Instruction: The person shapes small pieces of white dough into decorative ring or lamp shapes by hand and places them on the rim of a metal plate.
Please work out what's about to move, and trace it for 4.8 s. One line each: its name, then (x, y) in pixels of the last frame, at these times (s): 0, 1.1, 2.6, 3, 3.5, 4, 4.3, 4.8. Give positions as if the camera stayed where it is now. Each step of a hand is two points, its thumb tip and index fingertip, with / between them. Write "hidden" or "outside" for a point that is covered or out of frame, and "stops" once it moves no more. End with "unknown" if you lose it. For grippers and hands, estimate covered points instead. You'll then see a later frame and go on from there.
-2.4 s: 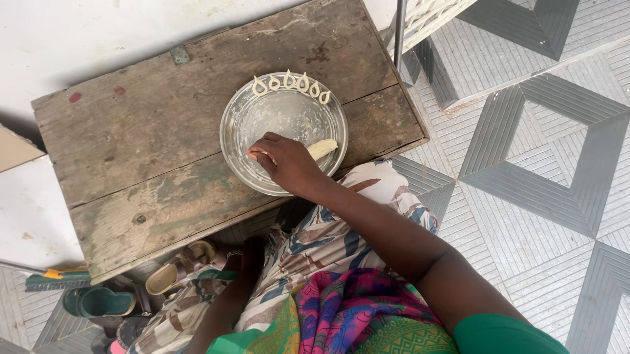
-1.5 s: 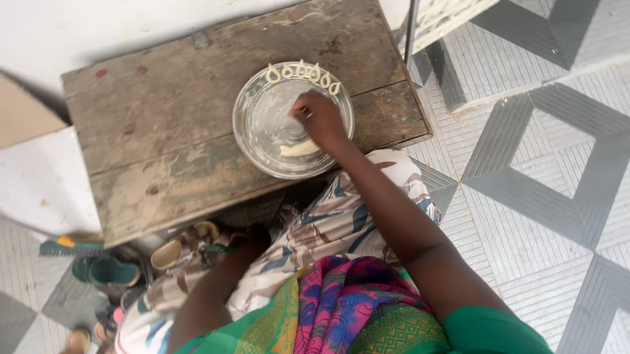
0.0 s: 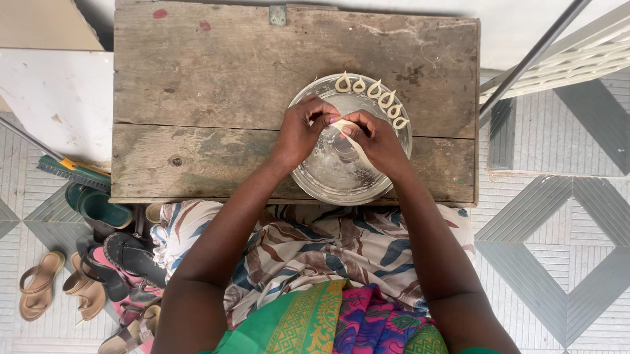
long white dough log: (354, 141) (368, 146) (376, 147) (372, 154) (393, 184) stops
small white dough piece: hidden hidden hidden (338, 121) (337, 107) (361, 121) (375, 129) hidden
left hand: (335, 120)/(338, 114) (345, 133)/(354, 118) (344, 134)/(347, 120) (346, 126)/(348, 118) (330, 111)/(336, 98) (362, 147)/(378, 122) (358, 137)/(358, 106) (304, 100)/(291, 61)
right hand: (344, 128)/(342, 124) (354, 125)/(346, 130) (350, 127)/(352, 133) (355, 124)/(355, 132) (340, 141)/(341, 136) (411, 95)/(355, 74) (405, 96)/(367, 70) (367, 133)/(330, 86)

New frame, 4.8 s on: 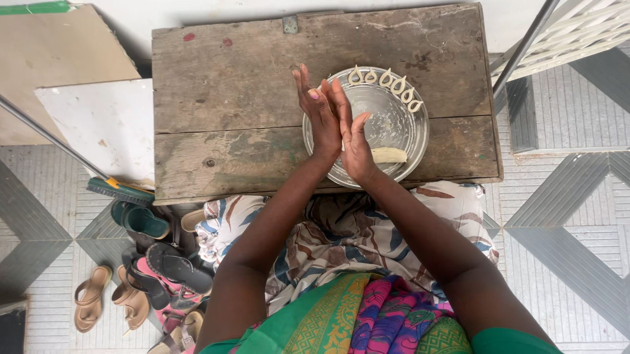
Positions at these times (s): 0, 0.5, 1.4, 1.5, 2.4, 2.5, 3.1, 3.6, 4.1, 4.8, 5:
left hand: (313, 97)/(300, 69) (339, 119)/(332, 91) (321, 114)/(341, 102) (326, 117)/(348, 110) (313, 113)/(336, 97) (318, 113)/(344, 101) (324, 106)/(344, 97) (322, 109)/(343, 102) (326, 111)/(348, 106) (331, 115)/(346, 103) (331, 118)/(348, 108)
right hand: (370, 114)/(335, 83) (376, 102)/(360, 67) (355, 116)/(346, 70) (358, 108)/(353, 64) (343, 111)/(338, 65) (351, 105)/(348, 59) (342, 126)/(336, 83) (345, 109)/(345, 69) (350, 105)/(355, 66) (336, 112)/(346, 75) (345, 107)/(347, 71)

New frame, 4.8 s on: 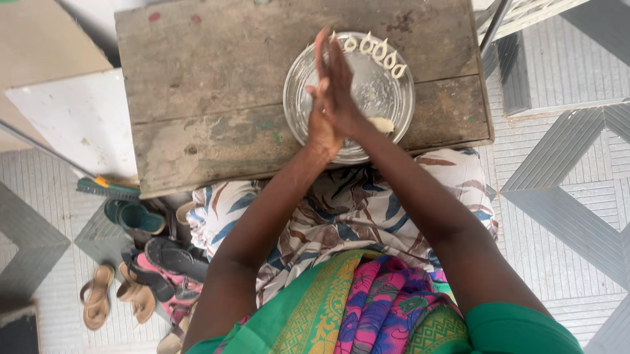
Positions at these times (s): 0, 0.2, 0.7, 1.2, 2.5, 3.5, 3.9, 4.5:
small white dough piece: hidden hidden (333, 109) (303, 82) (334, 70) (333, 69) (329, 69) (335, 69)
left hand: (311, 90)/(329, 74) (312, 93)/(332, 80) (310, 86)/(353, 80) (269, 61)/(317, 38) (327, 72)/(331, 65) (324, 70)/(325, 63) (319, 61)/(321, 64) (328, 70)/(329, 62)
right hand: (316, 86)/(324, 43) (326, 79)/(326, 38) (340, 63)/(339, 22) (309, 91)/(303, 71) (343, 71)/(343, 68) stops

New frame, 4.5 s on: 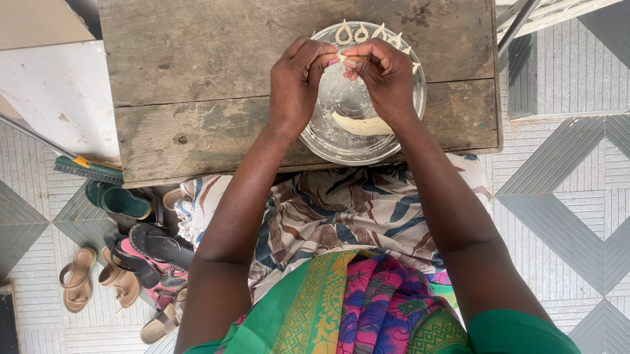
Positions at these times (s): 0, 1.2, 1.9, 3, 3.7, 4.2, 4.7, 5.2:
small white dough piece: (341, 58) (312, 94) (344, 80) (360, 77) (334, 59) (351, 52) (342, 49) (340, 50)
left hand: (333, 58)/(335, 50) (266, 50)/(271, 16) (312, 67)/(318, 42) (359, 87)/(363, 72) (340, 65)/(339, 47) (339, 57)/(337, 46) (332, 52)/(330, 45) (341, 64)/(349, 34)
right hand: (348, 60)/(347, 55) (318, 100)/(297, 83) (359, 61)/(338, 29) (406, 35)/outside (350, 57)/(346, 49) (347, 58)/(347, 45) (351, 51)/(352, 46) (354, 50)/(352, 47)

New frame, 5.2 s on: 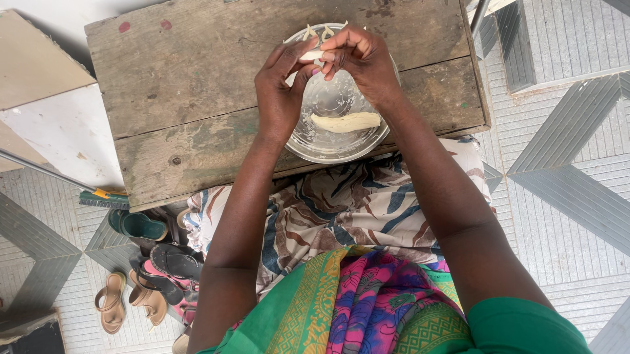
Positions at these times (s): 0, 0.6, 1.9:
left hand: (315, 68)/(315, 39) (303, 62)/(311, 48) (314, 65)/(315, 45)

